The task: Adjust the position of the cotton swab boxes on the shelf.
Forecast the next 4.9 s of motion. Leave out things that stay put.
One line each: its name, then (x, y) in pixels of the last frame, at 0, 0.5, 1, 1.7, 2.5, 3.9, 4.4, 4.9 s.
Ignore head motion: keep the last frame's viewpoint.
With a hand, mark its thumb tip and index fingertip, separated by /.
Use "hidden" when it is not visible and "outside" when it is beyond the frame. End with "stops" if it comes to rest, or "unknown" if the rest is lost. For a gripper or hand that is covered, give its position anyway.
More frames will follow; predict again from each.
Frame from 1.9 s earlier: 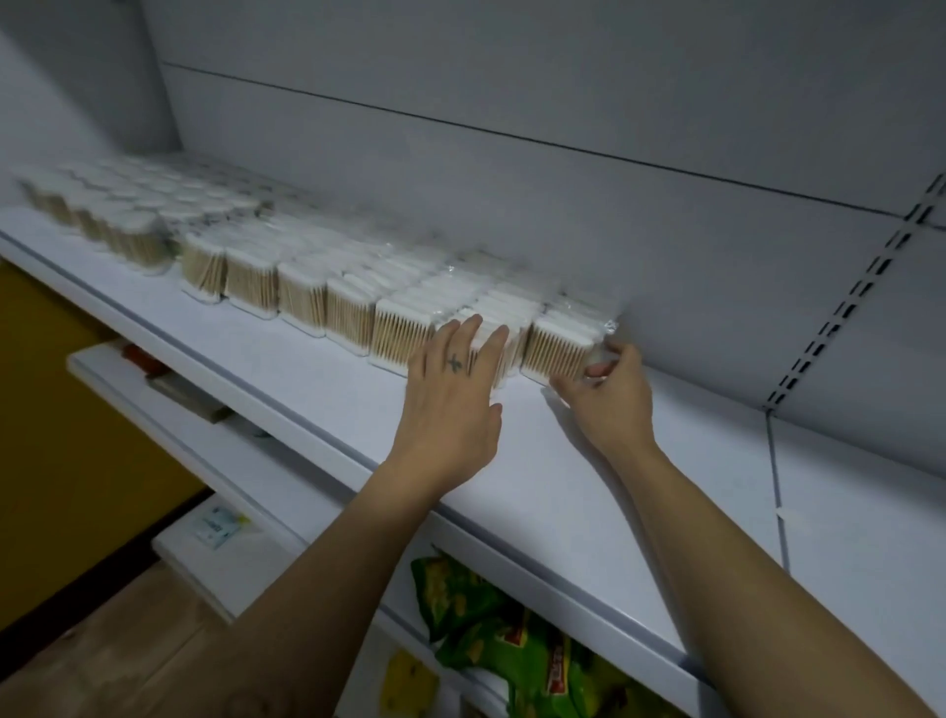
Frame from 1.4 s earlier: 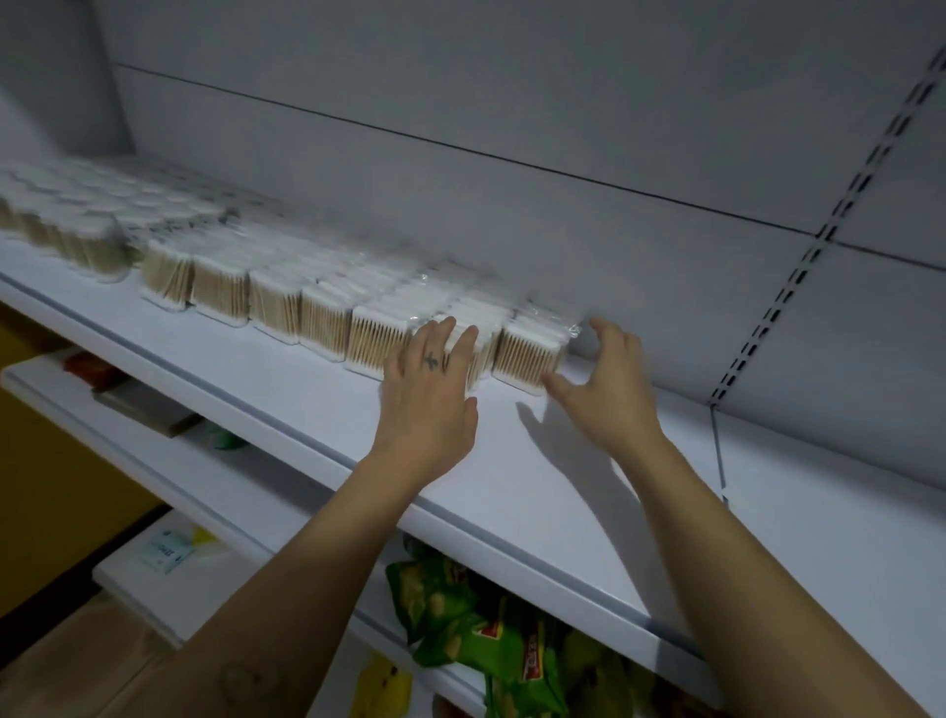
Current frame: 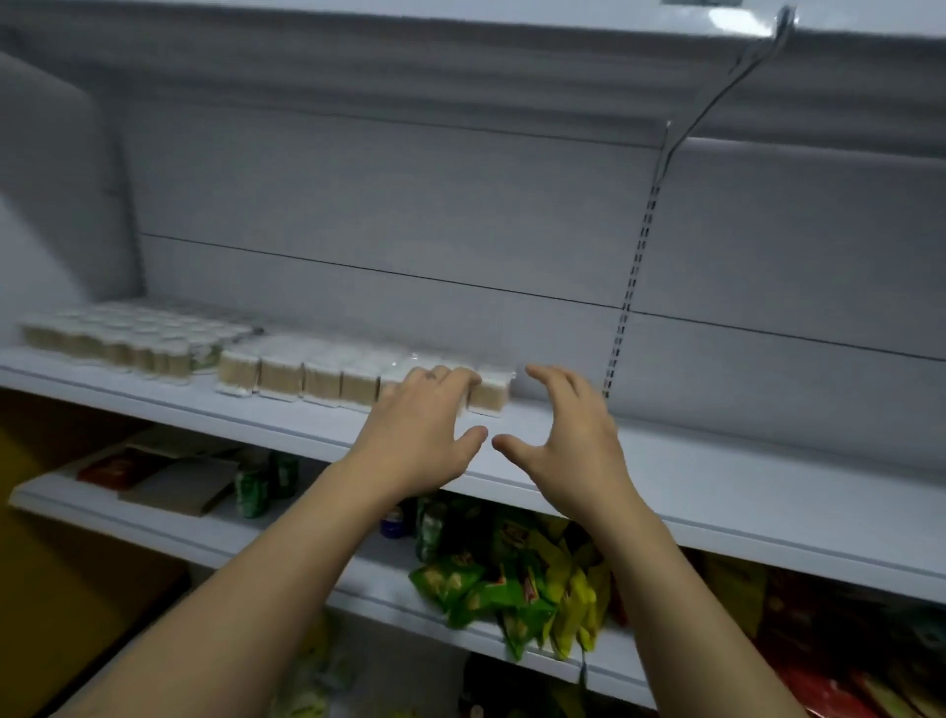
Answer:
heart-shaped cotton swab tub: hidden hidden (43, 331) (43, 331) (43, 331) (12, 311) outside outside
left hand: (490, 422)/(480, 371) (27, 436)/(26, 381) outside (80, 362)/(72, 337) (42, 334)/(38, 319) (29, 318)/(23, 313) (8, 329)/outside (4, 324)/(9, 315)
right hand: (494, 429)/(526, 361) (36, 438)/(88, 352) outside (72, 361)/(105, 326) (34, 331)/(56, 309) (36, 324)/(50, 328) (19, 328)/(28, 309) (19, 338)/(25, 323)

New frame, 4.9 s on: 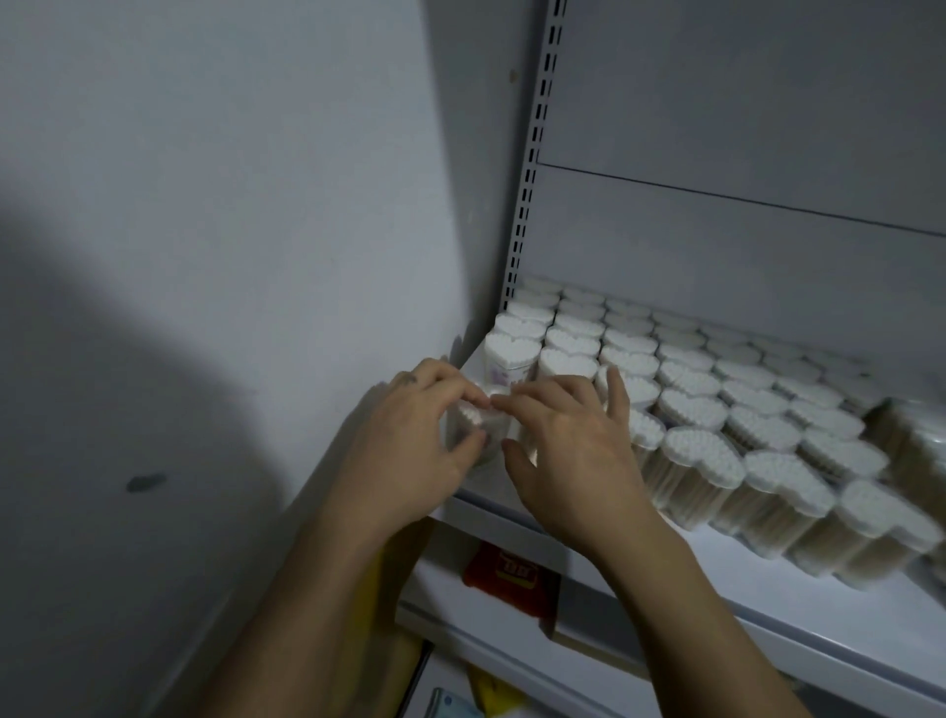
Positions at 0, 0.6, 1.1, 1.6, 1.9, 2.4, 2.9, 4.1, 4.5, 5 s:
heart-shaped cotton swab tub: (476, 428) (509, 394) (530, 371) stops
heart-shaped cotton swab tub: (547, 419) (547, 419) (578, 422) (577, 433) (558, 413) (550, 330) (571, 373) (563, 415) hidden hidden
heart-shaped cotton swab tub: (618, 446) (618, 446) (618, 446) (618, 446) (618, 446) (618, 446) (618, 446) (618, 446) (618, 446) (642, 453)
left hand: (490, 426)/(492, 401) (508, 389)/(513, 369) (578, 402)/(603, 348) (575, 436)/(589, 391) (568, 406)/(585, 347) (528, 306)/(528, 283) (586, 373)/(587, 325) (564, 412)/(574, 381) (653, 450)/(666, 389) (669, 452)/(684, 409)
right hand: (505, 448)/(496, 405) (583, 459)/(590, 402) (587, 452)/(598, 404) (586, 447)/(593, 389) (580, 430)/(591, 381) (562, 361)/(582, 325) (628, 373)/(640, 354) (575, 424)/(577, 385) (676, 450)/(691, 389) (671, 474)/(678, 431)

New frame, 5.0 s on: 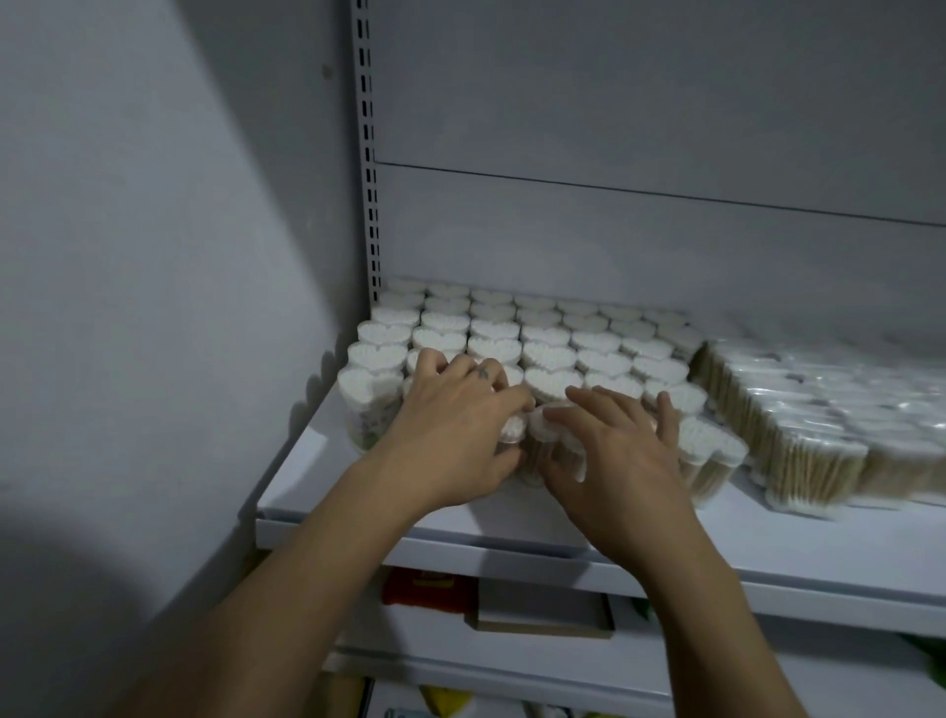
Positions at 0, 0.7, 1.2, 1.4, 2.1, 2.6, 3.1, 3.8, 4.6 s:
heart-shaped cotton swab tub: hidden hidden (424, 417) (424, 417) (424, 417) (434, 412) (442, 408) (440, 414) (434, 417)
heart-shaped cotton swab tub: (513, 437) (507, 432) (477, 343) (478, 292) (486, 333) (502, 423) (494, 432) (490, 426) (487, 425)
left hand: (531, 432)/(541, 387) (523, 442)/(550, 391) (513, 349)/(489, 300) (460, 261)/(481, 278) (505, 348)/(490, 298) (521, 432)/(520, 373) (469, 408)/(463, 362) (447, 373)/(465, 354) (463, 374)/(499, 358)
right hand: (538, 451)/(539, 409) (531, 456)/(536, 411) (493, 400)/(522, 306) (484, 341)/(504, 287) (512, 370)/(530, 323) (561, 419)/(547, 372) (486, 439)/(497, 400) (487, 435)/(489, 412) (485, 435)/(488, 413)

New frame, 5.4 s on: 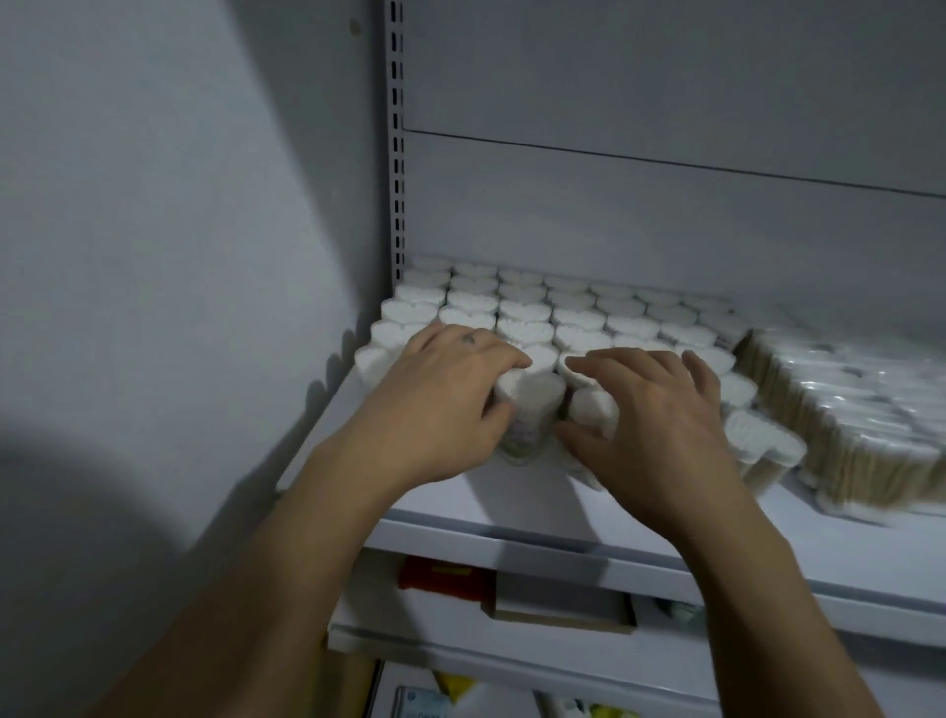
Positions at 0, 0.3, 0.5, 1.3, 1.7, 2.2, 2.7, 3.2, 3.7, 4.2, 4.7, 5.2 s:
heart-shaped cotton swab tub: (590, 426) (590, 426) (619, 429) (599, 454) (675, 419) (712, 343) (644, 406) (639, 442) (648, 441) (694, 447) (758, 456) (850, 470)
heart-shaped cotton swab tub: (684, 441) (684, 441) (684, 441) (684, 441) (684, 441) (684, 441) (684, 441) (684, 441) (684, 441) (684, 441) (692, 444) (736, 383)
left hand: (520, 390)/(537, 347) (629, 417)/(641, 367) (652, 426)/(654, 383) (660, 453)/(638, 399) (727, 394)/(720, 353) (672, 310)/(693, 273) (664, 393)/(661, 336) (648, 446)/(642, 369) (628, 418)/(626, 383) (693, 438)/(684, 366) (740, 449)/(699, 377) (753, 360)/(723, 323)
right hand: (560, 420)/(568, 367) (664, 434)/(676, 378) (663, 437)/(668, 403) (689, 475)/(682, 426) (763, 439)/(734, 377) (728, 369)/(729, 302) (708, 435)/(724, 355) (709, 471)/(714, 407) (704, 452)/(700, 402) (719, 466)/(721, 391) (738, 483)/(743, 404) (803, 436)/(788, 361)

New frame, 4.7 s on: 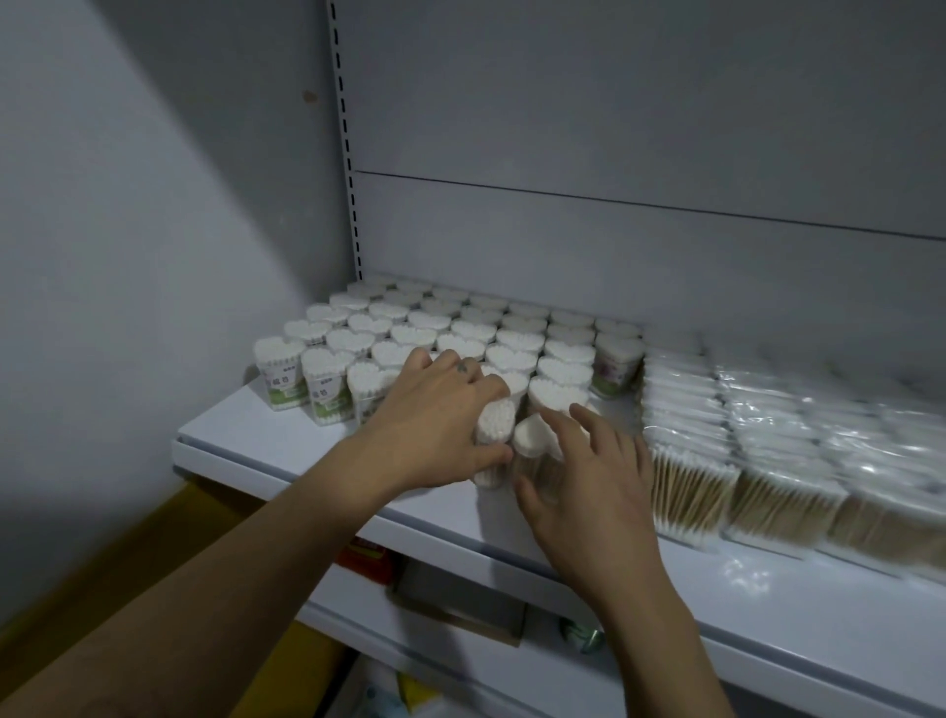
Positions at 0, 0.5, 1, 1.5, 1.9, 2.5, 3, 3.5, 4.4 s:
heart-shaped cotton swab tub: (494, 437) (489, 375) (505, 339) (489, 384) (490, 438) (493, 435) hidden hidden hidden
heart-shaped cotton swab tub: (537, 450) (537, 450) (537, 450) (537, 450) (537, 450) (537, 450) (557, 467) (568, 468) (557, 402)
left hand: (522, 443)/(514, 379) (491, 354)/(486, 324) (488, 312)/(497, 287) (507, 369)/(510, 329) (506, 457)/(508, 414) (495, 437)/(504, 401) (562, 448)/(562, 410) (577, 477)/(575, 431) (576, 433)/(546, 337)
right hand: (515, 473)/(541, 405) (511, 419)/(537, 360) (490, 361)/(526, 310) (526, 394)/(575, 325) (525, 447)/(556, 381) (539, 457)/(568, 391) (569, 460)/(590, 398) (573, 462)/(585, 413) (636, 365)/(608, 355)

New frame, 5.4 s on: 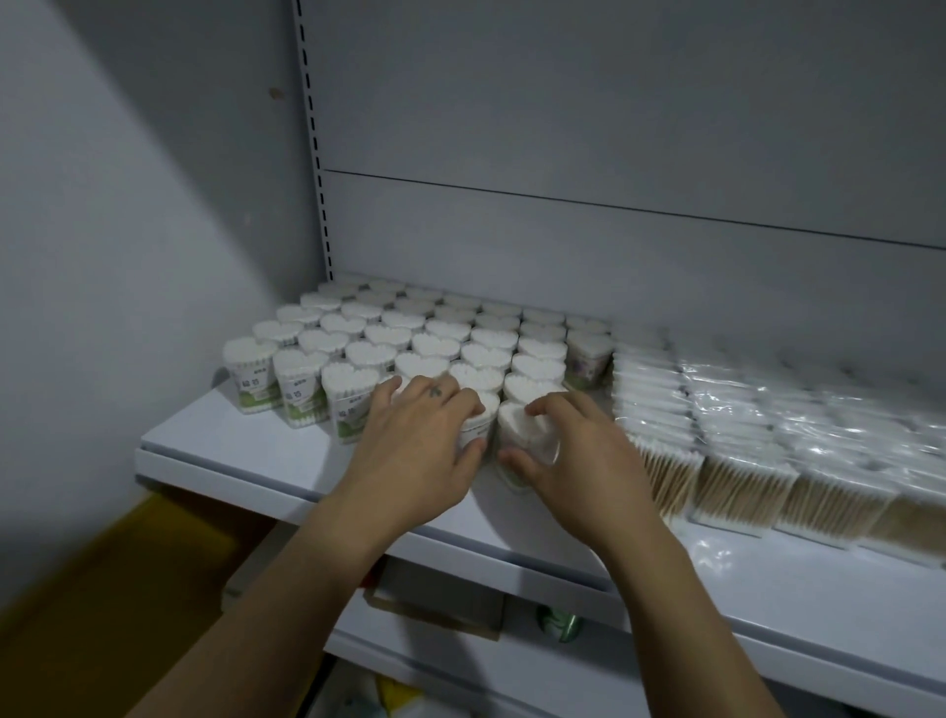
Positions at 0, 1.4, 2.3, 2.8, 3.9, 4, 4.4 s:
rectangular cotton swab pack: (664, 475) (664, 475) (664, 475) (643, 483) (727, 481) (739, 483) (780, 450)
left hand: (487, 432)/(483, 406) (499, 394)/(546, 382) (644, 492)/(640, 440) (626, 525)/(616, 436) (717, 460)/(694, 444) (700, 430)/(689, 444) (674, 390)/(696, 410)
right hand: (500, 446)/(525, 403) (512, 464)/(523, 404) (690, 518)/(707, 476) (657, 527)/(692, 486) (658, 488)/(694, 479) (683, 481)/(709, 475) (761, 423)/(771, 368)

